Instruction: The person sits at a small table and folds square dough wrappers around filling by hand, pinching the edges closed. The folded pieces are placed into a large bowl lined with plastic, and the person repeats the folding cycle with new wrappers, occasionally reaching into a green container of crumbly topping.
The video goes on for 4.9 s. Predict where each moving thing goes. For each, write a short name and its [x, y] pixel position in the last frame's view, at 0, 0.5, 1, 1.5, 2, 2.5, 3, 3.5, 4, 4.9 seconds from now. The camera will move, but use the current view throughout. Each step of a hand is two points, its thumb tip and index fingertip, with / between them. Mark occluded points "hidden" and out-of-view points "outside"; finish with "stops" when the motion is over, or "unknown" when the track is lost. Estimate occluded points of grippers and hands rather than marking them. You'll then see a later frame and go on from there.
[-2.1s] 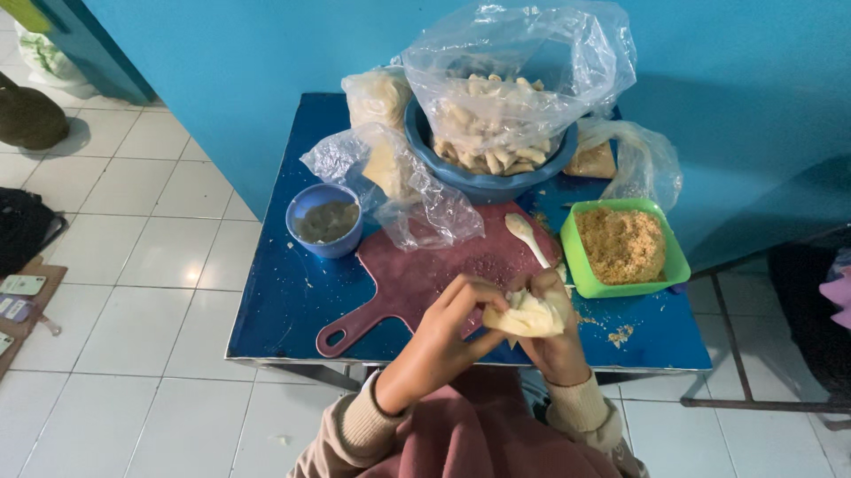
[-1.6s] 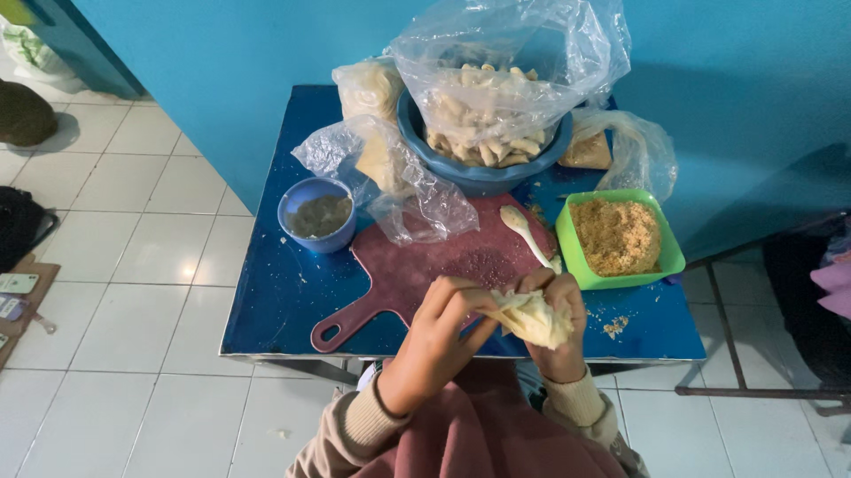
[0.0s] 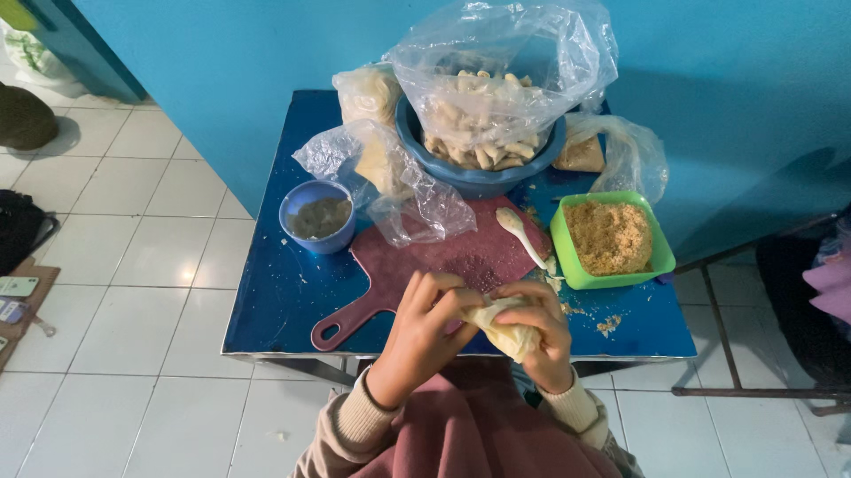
stack of pale dough wrappers: [507, 328] [509, 323] [522, 322] [489, 299] [484, 288] [477, 285] [489, 312] [606, 285] [582, 287] [509, 206]
white plastic spoon: [516, 230] [516, 230] [516, 230] [516, 230] [516, 230] [516, 230] [516, 230] [530, 252] [517, 264] [419, 314]
left hand: [476, 322]/[476, 297] [477, 324]/[474, 308] [483, 348]/[515, 324] [484, 317]/[472, 290] [440, 274]/[455, 259] [449, 290]/[462, 262] [490, 325]/[488, 277] [520, 247]/[530, 239] [510, 257]/[510, 255] [412, 354]/[440, 338]
right hand: [501, 324]/[500, 313] [501, 319]/[505, 283] [504, 319]/[521, 299] [493, 306]/[490, 275] [507, 289]/[503, 278] [485, 282]/[493, 275] [495, 320]/[494, 293] [620, 288]/[642, 261] [599, 279]/[602, 261] [504, 216]/[512, 211]

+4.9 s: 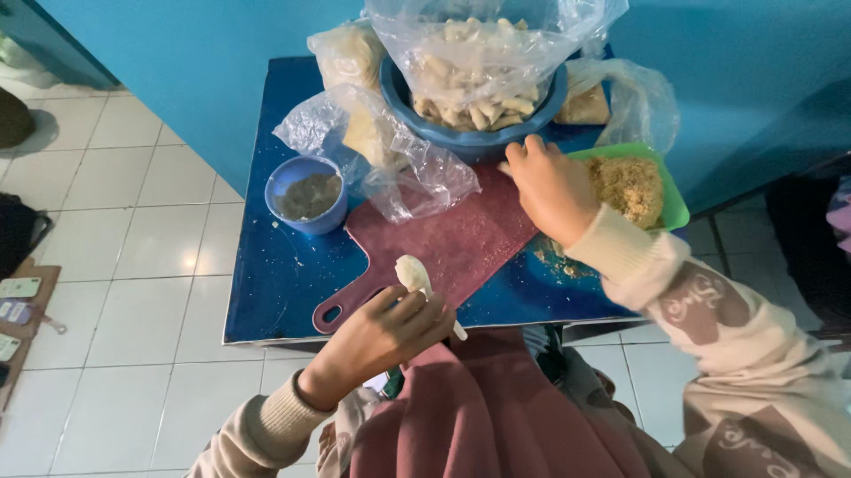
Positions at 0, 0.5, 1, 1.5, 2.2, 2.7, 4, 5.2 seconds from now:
stack of pale dough wrappers: [509, 169] [515, 158] [509, 229] [526, 238] [582, 148] [526, 226] [387, 261] [372, 263]
white plastic spoon: [423, 288] [414, 288] [417, 288] [443, 254] [523, 200] [512, 190] [512, 190] [512, 203]
left hand: [419, 328]/[446, 310] [414, 326]/[437, 307] [415, 322]/[441, 304] [445, 292]/[463, 278] [527, 218]/[533, 211] [495, 247]/[469, 205] [409, 286]/[395, 267] [469, 275]/[466, 258]
right hand: [505, 180]/[512, 174] [527, 177]/[528, 163] [502, 214]/[509, 209] [523, 207]/[521, 201] [600, 137]/[607, 107] [524, 211]/[516, 179] [496, 271]/[491, 277] [536, 224]/[522, 205]

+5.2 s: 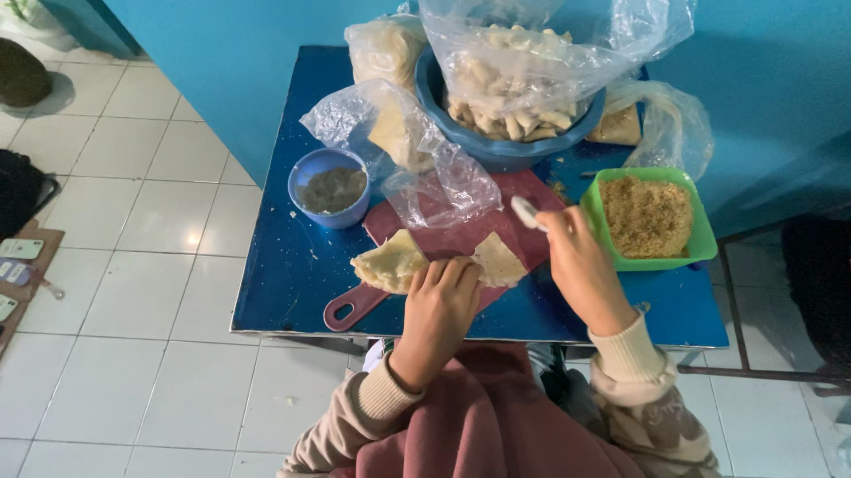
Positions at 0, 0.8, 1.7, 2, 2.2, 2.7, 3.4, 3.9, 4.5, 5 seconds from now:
left hand: [480, 284]/[478, 267] [482, 287]/[488, 259] [473, 270]/[456, 265] [463, 259]/[452, 254] [470, 277]/[455, 265] [471, 274]/[457, 268] [476, 255]/[466, 252] [492, 264]/[490, 259] [495, 272]/[484, 250] [484, 282]/[481, 268]
right hand: [552, 239]/[539, 218] [524, 242]/[520, 227] [651, 239]/[661, 241] [651, 232]/[656, 238] [654, 224]/[656, 233] [507, 258]/[509, 251] [495, 270]/[492, 259] [517, 271]/[525, 261] [512, 264]/[513, 254] [505, 278]/[502, 262]

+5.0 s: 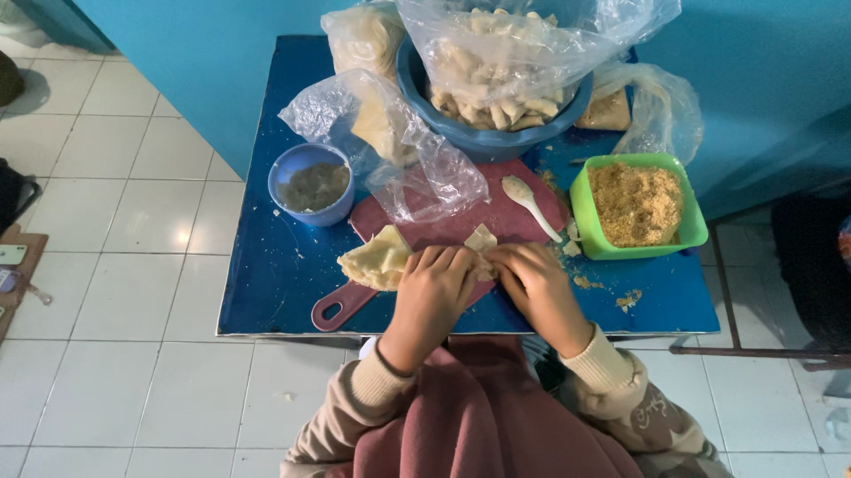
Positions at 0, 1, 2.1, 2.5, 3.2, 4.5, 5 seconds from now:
left hand: [476, 273]/[472, 259] [461, 253]/[462, 242] [458, 245]/[467, 234] [463, 248]/[453, 236] [460, 247]/[451, 238] [475, 245]/[472, 237] [476, 246]/[470, 235]
right hand: [497, 268]/[493, 252] [487, 264]/[490, 253] [489, 271]/[490, 258] [489, 271]/[488, 260] [487, 270]/[487, 259] [488, 250]/[491, 240] [489, 259]/[487, 244]

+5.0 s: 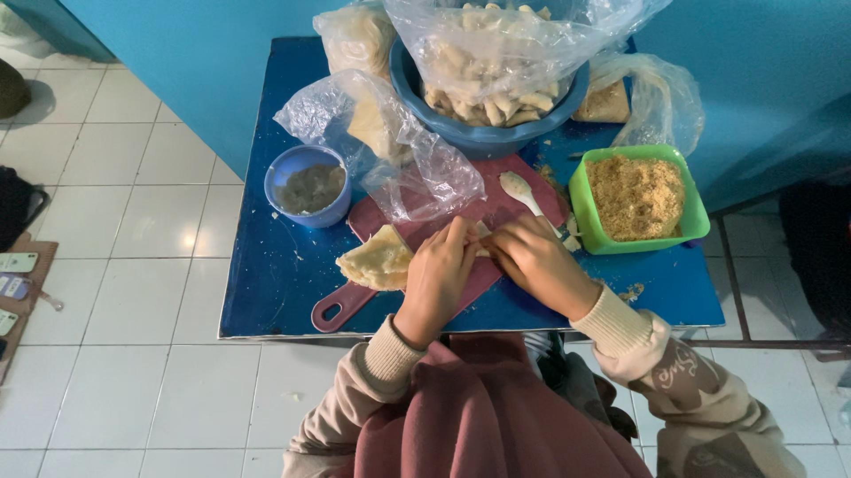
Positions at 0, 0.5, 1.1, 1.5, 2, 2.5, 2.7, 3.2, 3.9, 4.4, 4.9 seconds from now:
white plastic spoon: [524, 197] [524, 197] [524, 197] [524, 197] [524, 197] [524, 197] [524, 197] [524, 197] [524, 197] [524, 194] [500, 227]
single thin dough wrapper: [480, 239] [481, 236] [478, 235] [480, 234] [477, 228] [473, 221] [470, 214] hidden hidden hidden hidden
single thin dough wrapper: hidden hidden hidden hidden hidden hidden hidden hidden [403, 213] [477, 244] [477, 252]
left hand: [477, 243]/[470, 232] [470, 261]/[478, 242] [471, 239]/[472, 224] [472, 244]/[471, 236] [468, 228]/[463, 219] [407, 262]/[412, 246] [408, 275]/[405, 258] [402, 256]/[399, 253] [396, 226]/[391, 211] [506, 272]/[501, 252] [487, 283]/[494, 255]
right hand: [490, 256]/[488, 241] [489, 255]/[489, 241] [488, 254]/[482, 239] [493, 250]/[487, 232] [492, 240]/[485, 222] [482, 235]/[471, 216] [481, 219]/[475, 206] [461, 241]/[459, 229] [455, 266]/[441, 249] [528, 206]/[535, 176] [525, 239]/[499, 230]

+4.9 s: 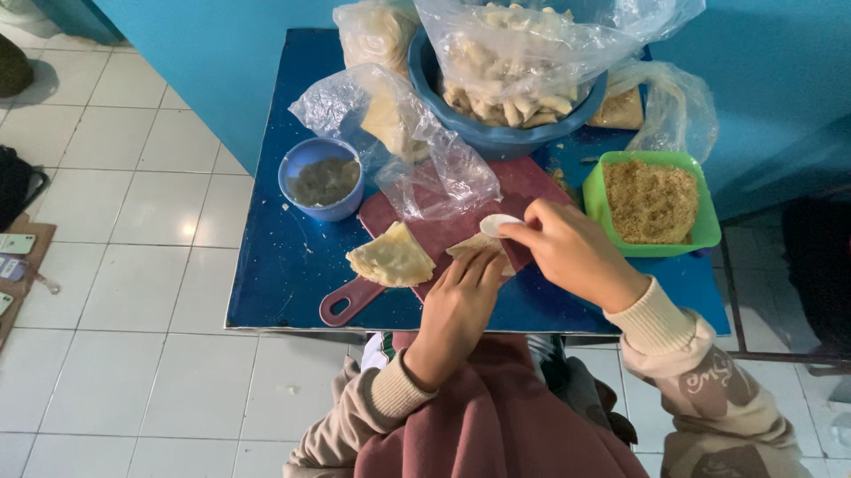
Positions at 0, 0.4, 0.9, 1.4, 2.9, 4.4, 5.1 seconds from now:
white plastic spoon: [509, 228] [511, 224] [513, 222] [530, 199] stops
left hand: [492, 284]/[500, 257] [491, 283]/[495, 256] [491, 281]/[495, 257] [460, 254]/[449, 242] [472, 269]/[453, 236] [482, 264]/[478, 247] [476, 259]/[474, 252]
right hand: [532, 242]/[506, 231] [527, 242]/[504, 225] [528, 243]/[512, 223] [550, 233]/[547, 221] [482, 266]/[476, 251] [492, 275]/[492, 256] [493, 266]/[491, 252]

